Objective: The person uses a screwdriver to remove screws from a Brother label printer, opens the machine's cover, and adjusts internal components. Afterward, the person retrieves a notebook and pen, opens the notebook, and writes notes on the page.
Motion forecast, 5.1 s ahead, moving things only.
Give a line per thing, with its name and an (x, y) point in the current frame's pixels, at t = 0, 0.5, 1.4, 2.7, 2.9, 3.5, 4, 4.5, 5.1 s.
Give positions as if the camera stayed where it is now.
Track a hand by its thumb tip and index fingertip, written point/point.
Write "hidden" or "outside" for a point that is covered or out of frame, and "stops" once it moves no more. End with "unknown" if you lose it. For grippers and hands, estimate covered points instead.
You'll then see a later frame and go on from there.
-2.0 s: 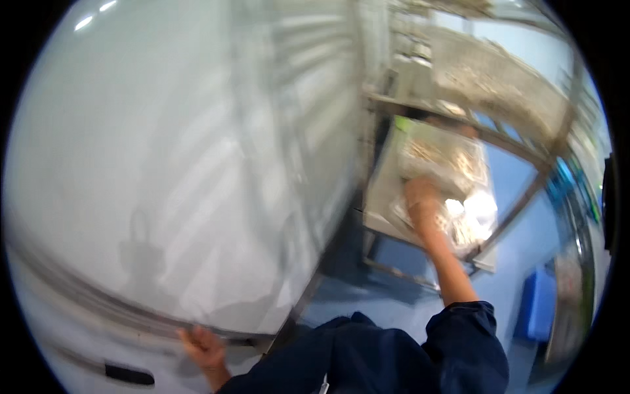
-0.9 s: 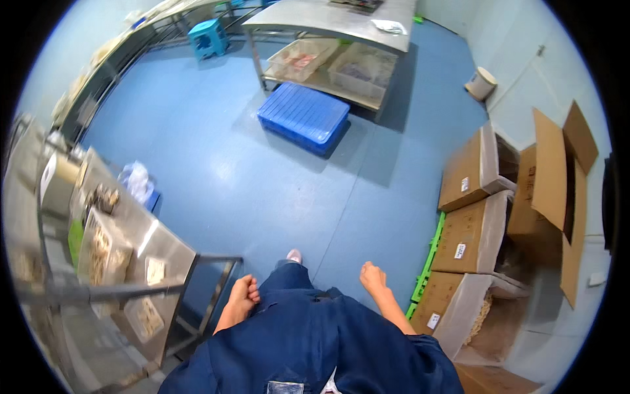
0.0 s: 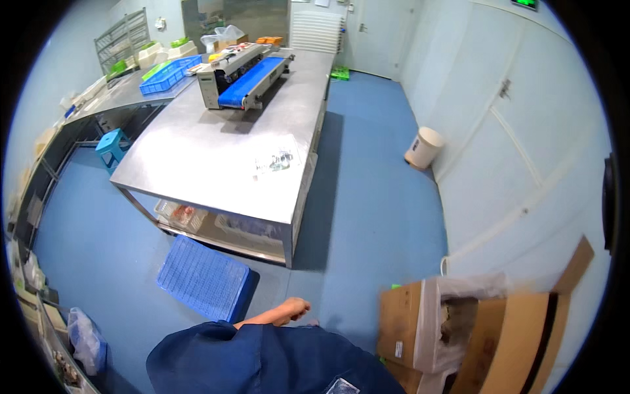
blue tape dispenser with yellow tape roll: hidden hidden hidden (297, 113) (299, 106) (301, 134) (298, 137) (298, 137) hidden
black and orange screwdriver: hidden hidden hidden hidden hidden (302, 108) (307, 103) (314, 97) (328, 70)
left hand: (309, 303)/(309, 308) (332, 181)/(333, 185) (341, 100)/(342, 102) (306, 99)/(303, 104) (311, 94)/(308, 98) (316, 122)/(311, 123) (305, 100)/(302, 100) (320, 89)/(316, 88) (339, 62)/(338, 60)
right hand: (363, 362)/(363, 365) (404, 229)/(405, 233) (378, 116)/(377, 118) (355, 99)/(357, 100) (353, 102)/(356, 104) (356, 103)/(358, 104) (353, 102)/(356, 104) (353, 101)/(354, 103) (331, 63)/(332, 65)

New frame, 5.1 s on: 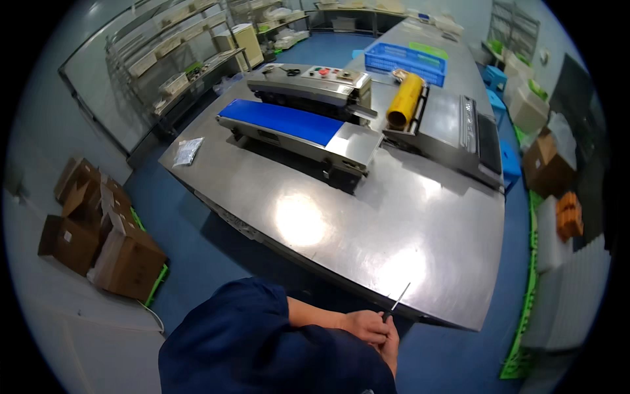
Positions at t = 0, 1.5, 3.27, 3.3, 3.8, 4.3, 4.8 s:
black and orange screwdriver: (388, 314) (335, 74) (341, 70) (342, 68) (339, 72) (342, 76) (335, 78)
left hand: (376, 341)/(383, 338) (298, 81)/(301, 75) (332, 84)/(332, 85) stops
right hand: (393, 319)/(379, 320) (318, 52)/(326, 54) (316, 52)/(325, 47) (315, 50)/(324, 46) (317, 48)/(328, 51) (318, 54)/(325, 49) (316, 54)/(319, 50)

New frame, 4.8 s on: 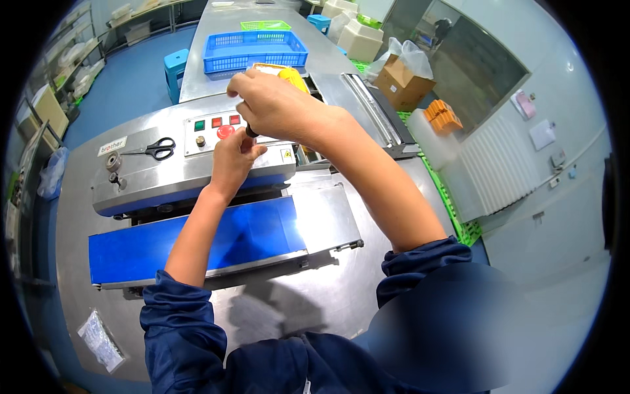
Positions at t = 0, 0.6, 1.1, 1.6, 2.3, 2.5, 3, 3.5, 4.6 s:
black and orange screwdriver: (251, 130) (257, 129) (262, 127) (255, 122) (256, 130) (262, 124) (399, 153) (396, 190) (88, 172)
left hand: (261, 146)/(257, 139) (266, 143)/(261, 137) (260, 146)/(259, 138) (260, 143)/(255, 139) (257, 156)/(254, 150) (254, 159)/(251, 159) (174, 134)/(170, 138) (168, 148)/(167, 135) (109, 181)/(113, 181)
right hand: (241, 107)/(236, 94) (251, 106)/(243, 88) (249, 104)/(242, 87) (240, 105)/(235, 79) (245, 109)/(245, 97) (271, 100)/(271, 92) (432, 150)/(426, 150) (422, 190)/(413, 194) (58, 162)/(63, 150)

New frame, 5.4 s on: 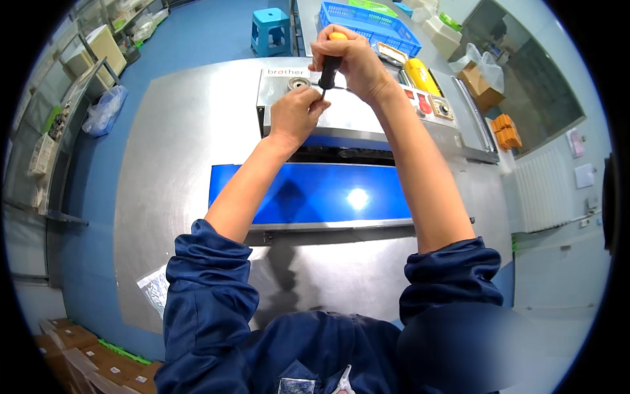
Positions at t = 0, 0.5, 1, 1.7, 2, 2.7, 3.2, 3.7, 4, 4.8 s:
black and orange screwdriver: (327, 79) (321, 82) (328, 89) (327, 87) (332, 90) (335, 88) (331, 81) (327, 81) (331, 81) (350, 88)
left hand: (323, 101)/(319, 99) (329, 102)/(326, 97) (332, 103)/(326, 102) (339, 93)/(334, 88) (330, 95)/(327, 86) (337, 99)/(329, 86) (329, 98)/(326, 87) (328, 104)/(324, 96) (327, 102)/(324, 94) (314, 118)/(303, 119)
right hand: (311, 48)/(319, 49) (320, 62)/(323, 51) (331, 64)/(328, 46) (320, 66)/(328, 50) (332, 69)/(330, 49) (318, 58)/(328, 35) (328, 62)/(336, 50) (327, 63)/(321, 40) (337, 61)/(331, 40) (367, 77)/(360, 57)

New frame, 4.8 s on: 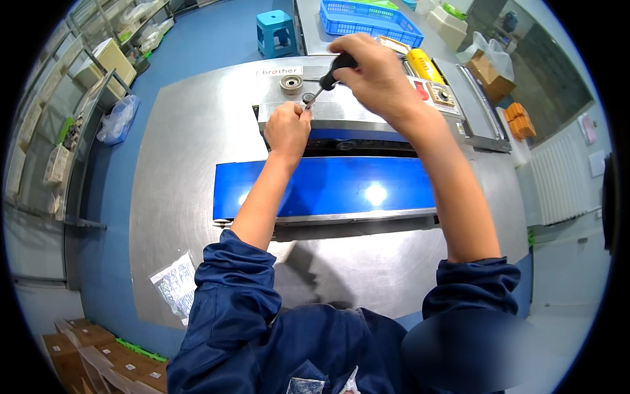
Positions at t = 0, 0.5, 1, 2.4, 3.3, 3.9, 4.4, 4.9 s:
black and orange screwdriver: (330, 80) (480, 187) (485, 224) (470, 125) (368, 229) (339, 184) (332, 178) (329, 177)
long metal machine cover: (361, 123) (361, 123) (361, 123) (363, 129) (171, 163) (174, 144) stops
left hand: (309, 113)/(300, 116) (304, 110)/(294, 111) (300, 108)/(296, 109) (260, 122)/(257, 130) (148, 220)/(152, 219) (205, 148)/(207, 147) (329, 153)/(331, 165) (327, 152)/(328, 165)
right hand: (346, 67)/(336, 49) (483, 206)/(474, 197) (485, 242)/(479, 234) (457, 135)/(462, 136) (363, 239)/(360, 251) (338, 193)/(349, 183) (330, 187)/(338, 176) (328, 186)/(335, 176)

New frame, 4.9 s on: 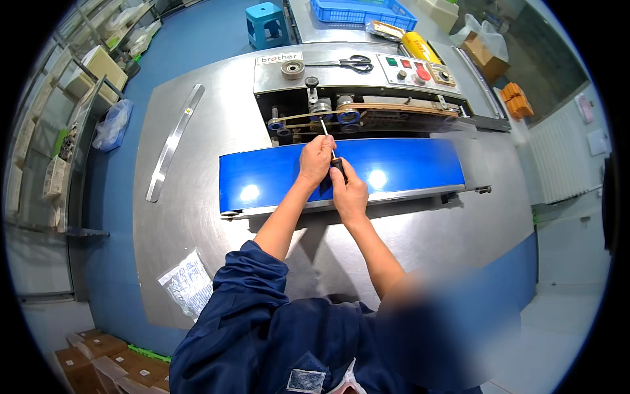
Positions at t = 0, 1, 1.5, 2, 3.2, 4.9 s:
black and orange screwdriver: (335, 161) (330, 157) (331, 160) (339, 166) (327, 161) (370, 162)
left hand: (331, 135)/(332, 149) (326, 132)/(336, 144) (332, 128)/(339, 141) (334, 124)/(344, 136) (333, 138)/(325, 152) (324, 117)/(325, 125)
right hand: (334, 169)/(341, 160) (323, 184)/(329, 156) (333, 189)/(341, 184) (345, 182)/(339, 184) (325, 191)/(322, 179) (383, 185)/(381, 164)

